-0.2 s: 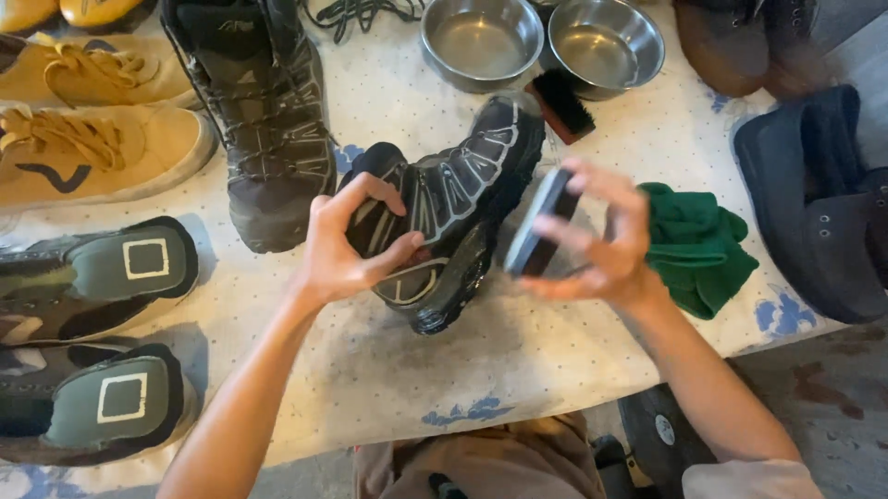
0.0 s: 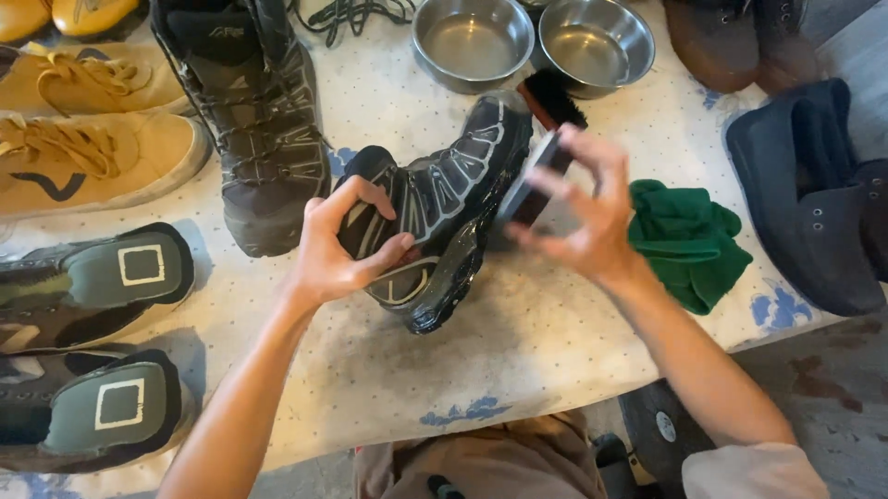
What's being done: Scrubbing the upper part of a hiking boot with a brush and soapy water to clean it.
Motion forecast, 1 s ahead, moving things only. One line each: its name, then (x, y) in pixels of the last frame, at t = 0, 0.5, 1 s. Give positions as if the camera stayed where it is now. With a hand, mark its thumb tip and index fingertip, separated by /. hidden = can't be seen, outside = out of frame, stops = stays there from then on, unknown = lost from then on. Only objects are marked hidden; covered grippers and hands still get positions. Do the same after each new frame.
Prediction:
grey-backed scrubbing brush: (534, 180) (599, 105) (651, 123)
right hand: (508, 223)/(529, 176) (568, 149)/(600, 103) (677, 119)/(679, 130)

